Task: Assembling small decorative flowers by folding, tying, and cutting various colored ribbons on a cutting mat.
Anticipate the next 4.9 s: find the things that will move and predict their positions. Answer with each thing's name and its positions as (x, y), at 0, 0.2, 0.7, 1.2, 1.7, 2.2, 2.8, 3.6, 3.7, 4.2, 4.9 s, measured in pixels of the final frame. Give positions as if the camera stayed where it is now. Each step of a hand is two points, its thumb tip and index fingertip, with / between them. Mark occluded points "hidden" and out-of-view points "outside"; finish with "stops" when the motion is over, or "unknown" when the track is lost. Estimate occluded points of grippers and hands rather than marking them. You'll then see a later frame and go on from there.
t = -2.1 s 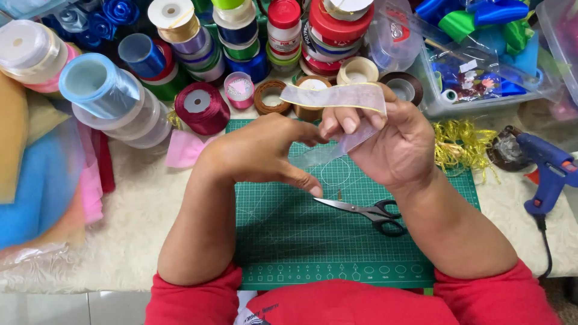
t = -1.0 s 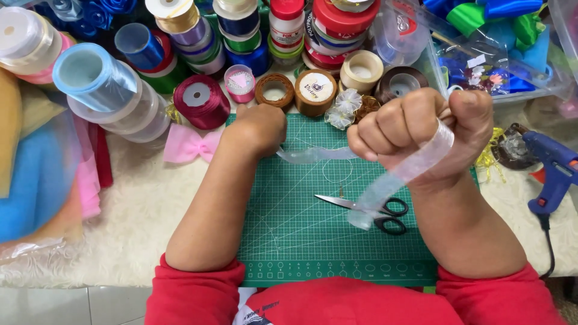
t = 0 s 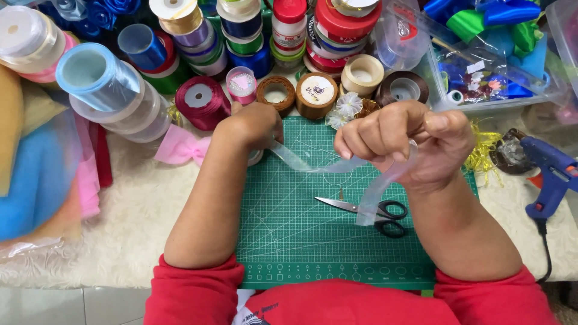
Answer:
sheer white gold-edged ribbon: (341, 166) (332, 169) (341, 207) (374, 193) (386, 109) (417, 74) (326, 80) (357, 81) (351, 78) (111, 23) (229, 32)
left hand: (272, 147)/(280, 147) (273, 148)/(276, 143) (276, 145)/(281, 140) (261, 127)/(270, 133) (239, 114)/(245, 120) (382, 174)/(380, 162) (303, 57)/(337, 56) (368, 117)/(367, 93) (362, 108)/(361, 73) (160, 29)/(133, 1) (270, 48)/(258, 42)
right hand: (429, 122)/(405, 158) (428, 122)/(406, 162) (294, 157)/(288, 120) (329, 153)/(331, 157) (444, 104)/(436, 107) (444, 62)/(440, 60) (355, 111)/(382, 51) (359, 95)/(363, 99) (363, 91)/(363, 88) (357, 165)/(346, 155) (349, 154)/(353, 157)

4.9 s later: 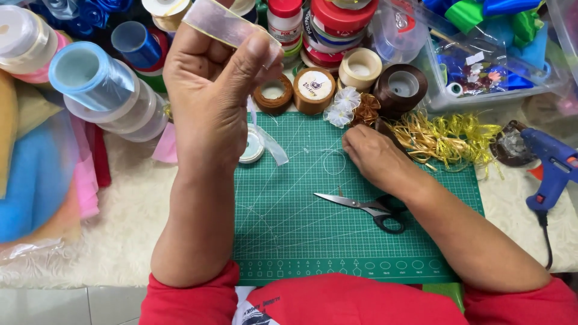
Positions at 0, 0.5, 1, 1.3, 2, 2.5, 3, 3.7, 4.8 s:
sheer white gold-edged ribbon: (217, 23) (188, 24) (259, 114) (264, 111) stops
needle with white thread: (336, 155) (301, 163) (282, 159) (319, 130) (395, 74) (387, 82) (389, 71) (387, 83) (452, 74)
left hand: (262, 39)/(250, 34) (244, 31)/(228, 34) (235, 120)/(217, 115) (280, 110)/(275, 64) (366, 97)/(368, 95) (366, 97)/(364, 96) (349, 80)/(357, 90) (356, 95)/(356, 95) (376, 99)/(382, 94)
right hand: (348, 148)/(351, 151) (304, 167)/(299, 158) (289, 159)/(295, 163) (316, 121)/(317, 128) (367, 84)/(363, 98) (364, 89)/(362, 86) (377, 72)/(377, 77) (363, 93)/(362, 102) (383, 92)/(384, 89)

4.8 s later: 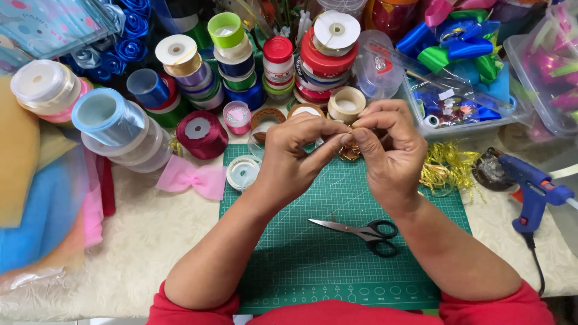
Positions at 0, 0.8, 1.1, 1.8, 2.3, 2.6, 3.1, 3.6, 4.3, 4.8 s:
needle with white thread: (352, 129) (354, 133) (354, 131) (352, 134) (343, 137) (351, 133) (373, 129) (353, 135) (360, 84) (397, 110)
left hand: (350, 133)/(354, 130) (350, 137)/(356, 135) (352, 133)/(353, 133) (355, 144)/(356, 132) (336, 131)/(338, 127) (342, 132)/(342, 129) (289, 110)/(295, 92) (339, 138)/(338, 144) (225, 83)/(224, 92) (289, 138)/(284, 142)
right hand: (357, 127)/(359, 124) (362, 127)/(360, 127) (360, 123)/(359, 127) (352, 134)/(343, 138) (349, 142)/(339, 128) (358, 128)/(358, 131) (385, 120)/(388, 117) (368, 134)/(368, 129) unknown

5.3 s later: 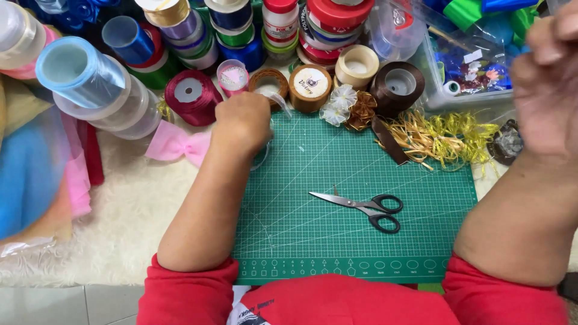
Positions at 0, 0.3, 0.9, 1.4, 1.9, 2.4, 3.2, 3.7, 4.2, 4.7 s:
sheer white gold-edged ribbon: (274, 101) (323, 148) (312, 99) (364, 88) (281, 52) (290, 51) (296, 51) (302, 54) (312, 53) (316, 54)
needle with white thread: (409, 85) (401, 92) (386, 105) (389, 95) (393, 84) (362, 109) (361, 105) stops
left hand: (272, 135)/(260, 112) (308, 145)/(314, 148) (243, 88)/(246, 98) (379, 140)/(380, 105) (318, 63)/(337, 74) (314, 59)/(334, 83) (349, 89)/(334, 61) (357, 96)/(345, 64) (359, 94)/(344, 74) (350, 89)/(345, 61)
right hand: outside/(567, 31) (372, 144)/(364, 147) (394, 104)/(387, 102) (389, 95)/(382, 95) (403, 83)/(392, 76) (365, 118)/(355, 101) (368, 112)/(356, 96) (367, 110)/(354, 94) (365, 109)/(356, 98) (366, 111)/(357, 102)

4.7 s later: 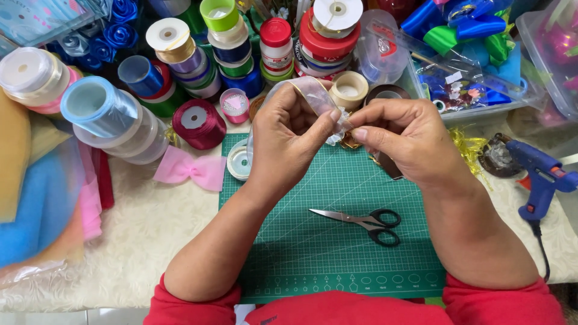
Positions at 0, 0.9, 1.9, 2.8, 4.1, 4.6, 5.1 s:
sheer white gold-edged ribbon: (303, 86) (314, 100) (314, 99) (313, 95) (317, 97) stops
left hand: (337, 113)/(331, 89) (347, 118)/(339, 121) (345, 118)/(338, 110) (340, 111)/(335, 117) (341, 114)/(336, 111) (340, 110)/(336, 121) (341, 112)/(337, 110)

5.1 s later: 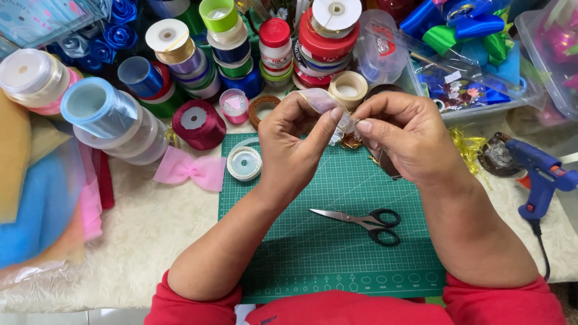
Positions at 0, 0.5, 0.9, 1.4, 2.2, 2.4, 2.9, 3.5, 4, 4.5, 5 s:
left hand: (339, 112)/(335, 110) (343, 114)/(338, 123) (338, 109)/(335, 117) (346, 119)/(343, 114) (337, 113)/(331, 113) (342, 117)/(337, 114) (341, 114)/(338, 117) (341, 111)/(335, 116) (339, 110)/(336, 113) (332, 108)/(335, 103) (342, 114)/(342, 114)
right hand: (358, 124)/(355, 120) (357, 120)/(347, 112) (359, 127)/(351, 119) (358, 117)/(352, 106) (360, 119)/(354, 115) (362, 114)/(356, 109) (356, 118)/(347, 111) (357, 124)/(351, 116) (351, 124)/(344, 113) (352, 124)/(343, 113) (354, 120)/(347, 107)

